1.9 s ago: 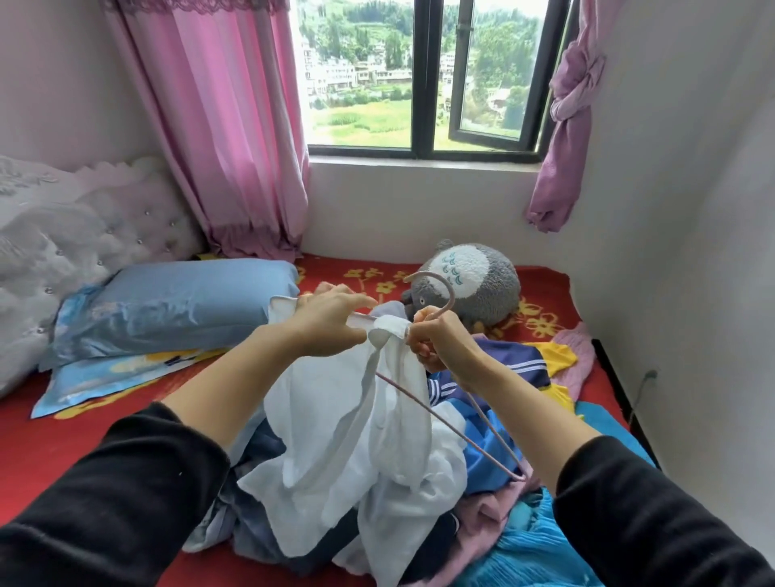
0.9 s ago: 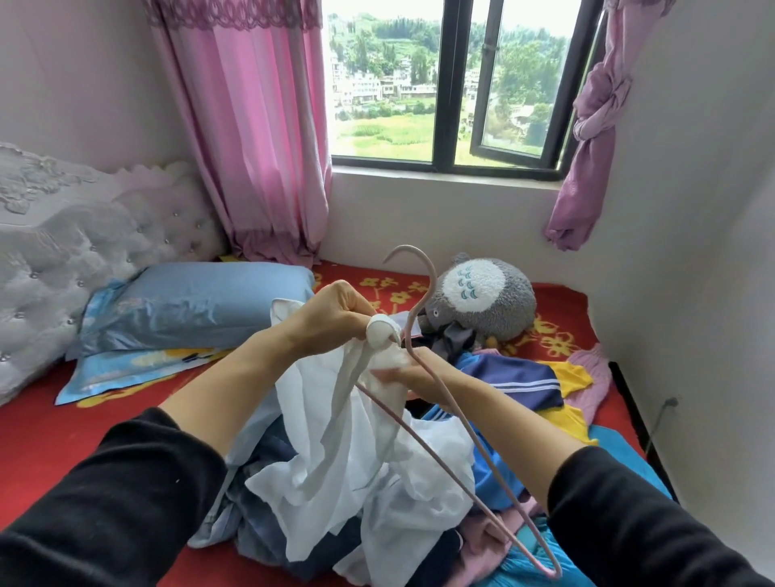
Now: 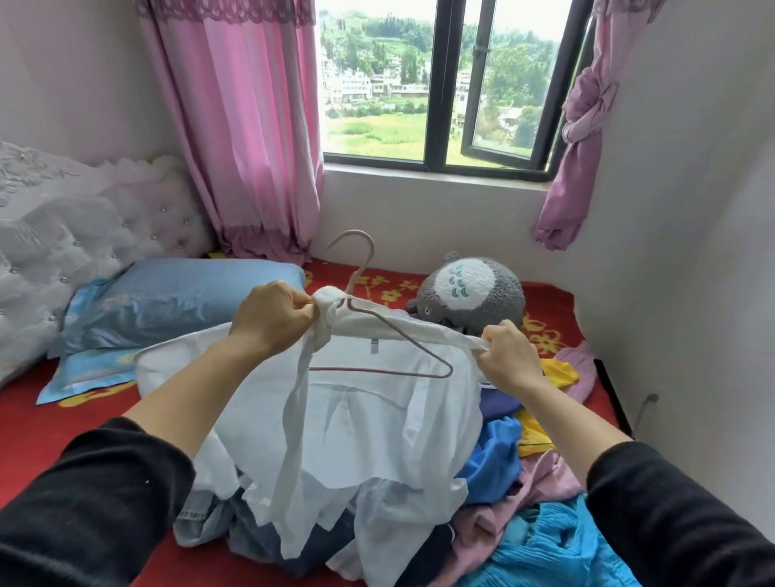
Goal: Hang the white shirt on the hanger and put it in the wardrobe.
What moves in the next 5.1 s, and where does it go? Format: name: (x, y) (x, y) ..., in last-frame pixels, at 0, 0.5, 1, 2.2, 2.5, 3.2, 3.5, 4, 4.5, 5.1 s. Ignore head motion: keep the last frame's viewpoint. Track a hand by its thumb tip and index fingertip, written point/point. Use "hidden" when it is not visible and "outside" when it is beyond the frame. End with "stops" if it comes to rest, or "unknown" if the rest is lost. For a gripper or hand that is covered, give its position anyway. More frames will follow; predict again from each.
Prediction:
white shirt: (345, 430) (326, 430) (283, 398) hidden hidden hidden hidden hidden hidden hidden
pink hanger: (349, 303) (331, 297) (260, 236) hidden hidden hidden hidden hidden hidden hidden
left hand: (315, 302)/(292, 328) (304, 300)/(299, 319) (218, 249)/(223, 245) unknown
right hand: (483, 345)/(487, 354) (373, 372)/(371, 363) (279, 236)/(276, 229) unknown

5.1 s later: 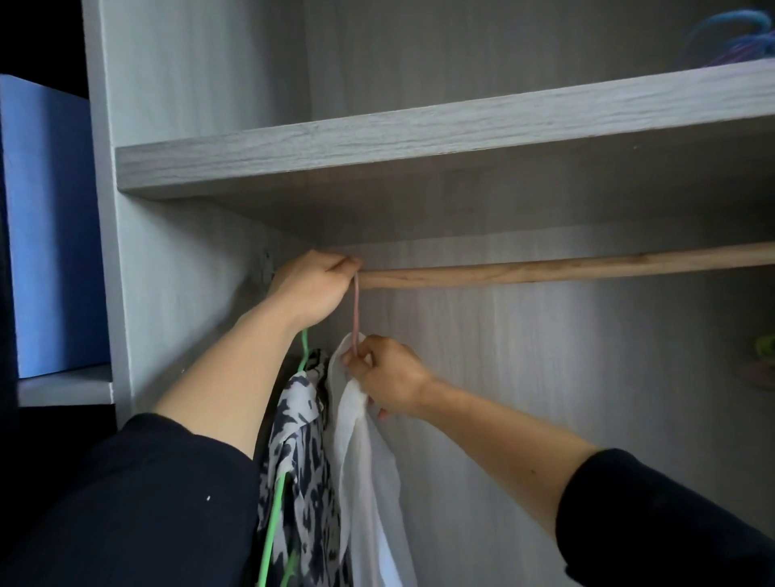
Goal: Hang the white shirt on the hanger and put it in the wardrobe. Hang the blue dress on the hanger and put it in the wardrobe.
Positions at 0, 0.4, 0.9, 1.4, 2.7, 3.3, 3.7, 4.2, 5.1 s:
white shirt: (369, 490) (372, 532) (372, 532) (372, 532) hidden hidden hidden hidden hidden
pink hanger: (355, 347) (362, 348) (371, 348) hidden hidden hidden hidden hidden hidden
left hand: (356, 252)/(363, 266) (412, 273)/(403, 263) (666, 265)/(646, 242) (678, 267)/(659, 252) outside unknown
right hand: (345, 350)/(348, 361) (462, 360)/(450, 344) outside/(769, 324) outside outside unknown

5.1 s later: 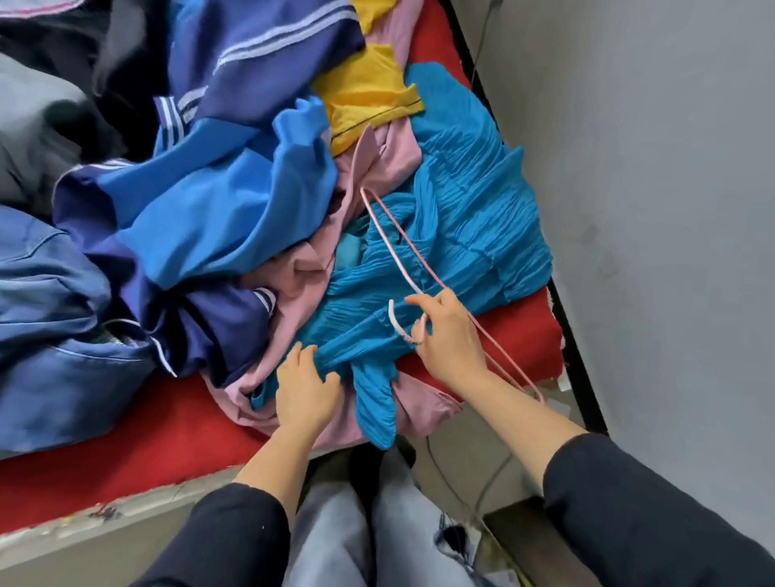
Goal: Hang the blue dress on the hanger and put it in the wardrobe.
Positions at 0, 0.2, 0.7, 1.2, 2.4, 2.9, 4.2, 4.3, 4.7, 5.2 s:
pink hanger: (436, 317) (406, 338) (384, 348) (537, 164) hidden hidden hidden hidden hidden hidden
blue dress: (448, 236) (448, 236) (443, 242) (426, 244) (453, 137) (477, 49) (383, 22) (381, 32) (355, 64) (301, 148)
left hand: (327, 375)/(310, 347) (300, 382)/(282, 358) (317, 386)/(313, 360) (337, 320)/(363, 285) (271, 118)/(285, 118) unknown
right hand: (420, 324)/(407, 302) (379, 352)/(375, 331) (364, 363)/(349, 360) (453, 183)/(489, 238) unknown

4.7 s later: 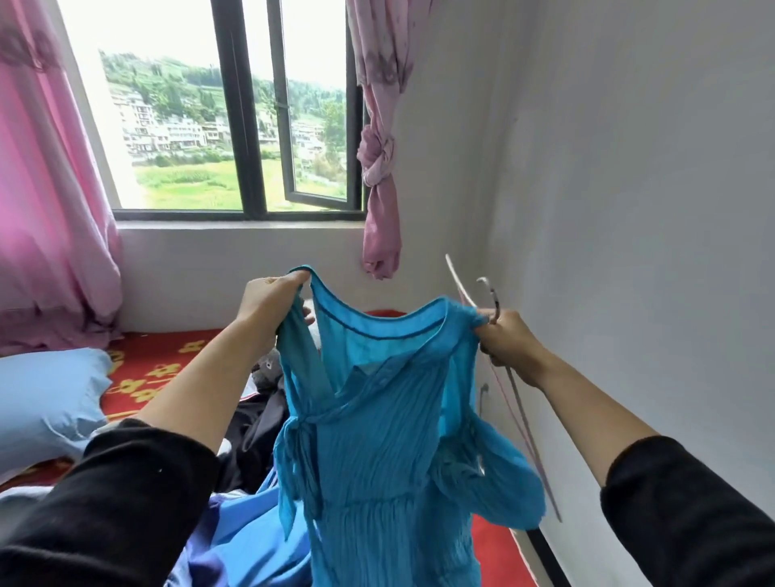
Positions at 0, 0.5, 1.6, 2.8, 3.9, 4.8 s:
pink hanger: (494, 333) (490, 337) (404, 345) (296, 338) (209, 239) hidden
blue dress: (387, 454) (359, 493) (362, 512) (355, 533) (330, 426) outside
left hand: (311, 273)/(306, 290) (322, 294)/(341, 296) (327, 357)/(344, 331) (273, 346)/(258, 372) (207, 260)/(186, 304) unknown
right hand: (461, 320)/(470, 333) (462, 322)/(464, 346) (387, 337)/(390, 357) (415, 441)/(408, 439) (319, 269)/(320, 246) unknown

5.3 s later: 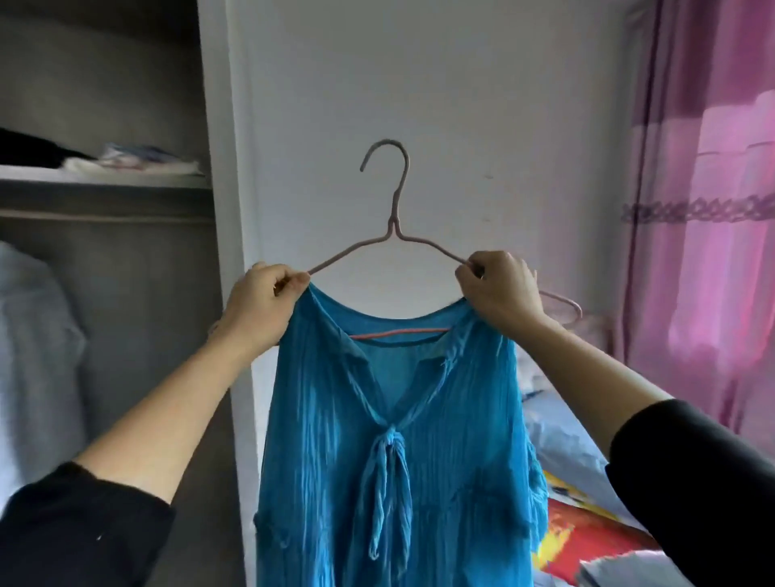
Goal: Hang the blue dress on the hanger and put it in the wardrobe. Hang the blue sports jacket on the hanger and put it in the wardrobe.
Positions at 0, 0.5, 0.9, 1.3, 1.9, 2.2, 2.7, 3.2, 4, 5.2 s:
pink hanger: (395, 230) (229, 306) (148, 287) (103, 274) (45, 233) (22, 236) (10, 242) (2, 216) hidden hidden
blue dress: (400, 460) (223, 437) (168, 384) (121, 350) (47, 300) (24, 297) (17, 305) (17, 316) stops
green hanger: hidden hidden hidden (229, 246) (229, 246) (229, 246) (229, 246) (229, 246) (228, 246) (194, 325)
left hand: (304, 269)/(309, 281) (168, 331)/(166, 334) (106, 310)/(105, 305) (66, 287)/(68, 281) (1, 220)/(1, 203) outside/(3, 202) outside/(4, 202) (61, 208)/(69, 203) (162, 222)/(168, 215) (173, 302)/(186, 296)
right hand: (469, 266)/(475, 289) (227, 306)/(228, 316) (145, 286)/(144, 293) (108, 275)/(101, 279) (55, 234)/(54, 233) (32, 237)/(31, 235) (20, 245)/(17, 248) (83, 243)/(94, 242) (215, 249)/(219, 243) (176, 322)/(177, 324)

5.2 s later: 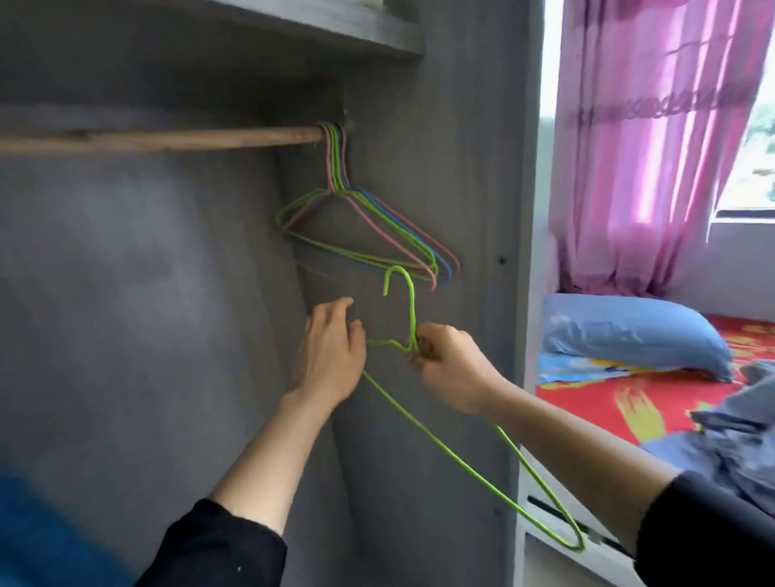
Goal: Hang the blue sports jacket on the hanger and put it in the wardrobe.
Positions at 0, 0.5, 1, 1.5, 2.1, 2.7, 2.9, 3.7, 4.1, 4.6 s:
green hanger: (412, 347) (773, 550) outside outside outside outside outside outside outside outside
left hand: (356, 319)/(349, 301) (661, 478)/(649, 455) outside outside outside outside outside outside outside outside
right hand: (416, 353)/(419, 357) outside outside outside outside outside outside outside outside outside

